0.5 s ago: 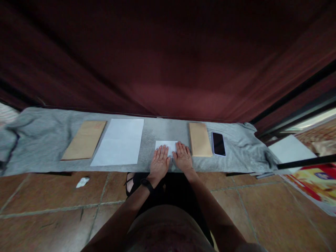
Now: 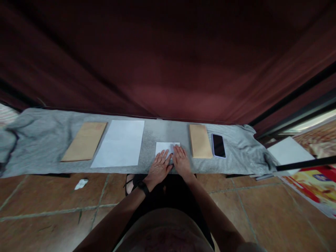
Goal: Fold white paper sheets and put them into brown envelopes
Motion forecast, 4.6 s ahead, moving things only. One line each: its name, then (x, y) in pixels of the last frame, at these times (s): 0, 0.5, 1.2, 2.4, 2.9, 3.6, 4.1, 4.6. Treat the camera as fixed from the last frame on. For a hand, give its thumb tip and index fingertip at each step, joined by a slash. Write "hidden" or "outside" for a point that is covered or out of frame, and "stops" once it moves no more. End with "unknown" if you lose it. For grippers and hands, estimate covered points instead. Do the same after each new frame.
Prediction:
left hand: (170, 166)/(171, 155) (165, 167)/(164, 155) (168, 156)/(170, 147) (171, 159)/(170, 150) (172, 164)/(172, 153) (170, 165)/(171, 153) (163, 166)/(159, 153) (159, 154)/(156, 147)
right hand: (173, 157)/(173, 148) (171, 165)/(173, 153) (170, 155)/(170, 147) (173, 154)/(175, 145) (175, 155)/(177, 146) (170, 162)/(172, 152) stops

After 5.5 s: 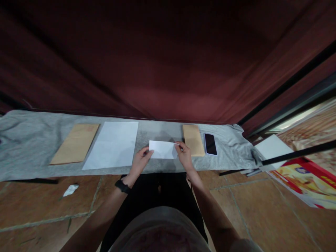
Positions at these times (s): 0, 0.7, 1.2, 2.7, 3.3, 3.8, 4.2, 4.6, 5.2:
left hand: (152, 151)/(152, 151) (153, 151)/(153, 152) (168, 154)/(166, 146) (162, 157)/(163, 147) (157, 159)/(158, 149) (162, 165)/(164, 155) (160, 168)/(160, 155) (160, 167)/(160, 154) (168, 156)/(166, 147)
right hand: (176, 145)/(173, 144) (165, 154)/(165, 147) (165, 157)/(164, 147) (165, 155)/(166, 147) (167, 156)/(170, 147) (167, 156)/(170, 147) (169, 157)/(172, 148) (164, 156)/(165, 147) (166, 157)/(166, 148)

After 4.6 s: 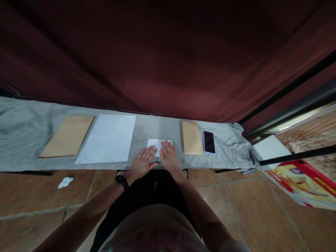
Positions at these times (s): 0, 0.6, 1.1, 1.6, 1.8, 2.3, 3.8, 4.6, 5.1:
left hand: (157, 164)/(157, 151) (165, 153)/(164, 143) (159, 153)/(156, 142) (156, 153)/(153, 143) (156, 153)/(154, 143) (156, 152)/(157, 139) (150, 159)/(157, 151) (154, 161)/(157, 151) (160, 156)/(161, 147)
right hand: (162, 152)/(163, 144) (163, 154)/(164, 144) (162, 153)/(163, 144) (165, 150)/(165, 143) (165, 144)/(164, 138) (167, 140)/(164, 139) (166, 161)/(163, 155) (166, 156)/(162, 151) (163, 156)/(160, 148)

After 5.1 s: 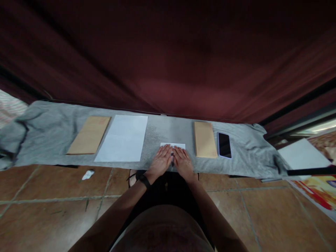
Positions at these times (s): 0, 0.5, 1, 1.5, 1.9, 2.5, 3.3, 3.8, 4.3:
left hand: (172, 158)/(173, 148) (176, 158)/(174, 146) (173, 158)/(169, 145) (171, 159)/(166, 146) (171, 158)/(166, 146) (171, 159)/(166, 147) (171, 159)/(171, 149) (171, 159)/(170, 148) (165, 156)/(161, 142)
right hand: (175, 158)/(172, 149) (175, 158)/(173, 148) (175, 158)/(174, 148) (176, 158)/(178, 148) (180, 159)/(183, 149) (181, 160)/(184, 150) (182, 159)/(181, 152) (183, 160)/(182, 151) (183, 160)/(186, 147)

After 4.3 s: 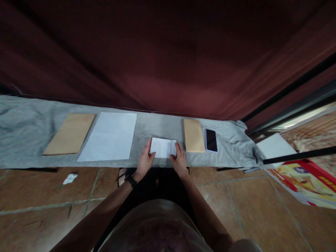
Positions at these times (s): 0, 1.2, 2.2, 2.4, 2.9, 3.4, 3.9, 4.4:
folded white paper sheet: (163, 148) (164, 148) (164, 148) (164, 147) (162, 137) (160, 144) stops
left hand: (154, 153)/(150, 139) (154, 154)/(156, 146) (157, 156)/(157, 152) (157, 157)/(157, 153) (156, 144)/(153, 142) unknown
right hand: (173, 156)/(176, 144) (173, 155)/(174, 144) (174, 152)/(173, 148) (174, 149)/(174, 148) (177, 141)/(176, 139) (173, 140)/(171, 137) (167, 138)/(165, 136) (159, 149)/(158, 143)

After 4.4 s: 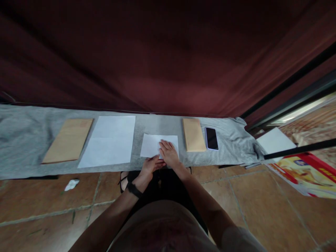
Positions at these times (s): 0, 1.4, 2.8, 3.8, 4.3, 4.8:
left hand: (161, 155)/(162, 159) (160, 157)/(162, 161) (163, 167)/(164, 158) (161, 157)/(160, 147) stops
right hand: (160, 151)/(158, 144) (158, 152)/(156, 143) (161, 143)/(160, 136) (162, 149)/(161, 141) (167, 150)/(168, 141) (170, 152)/(172, 142)

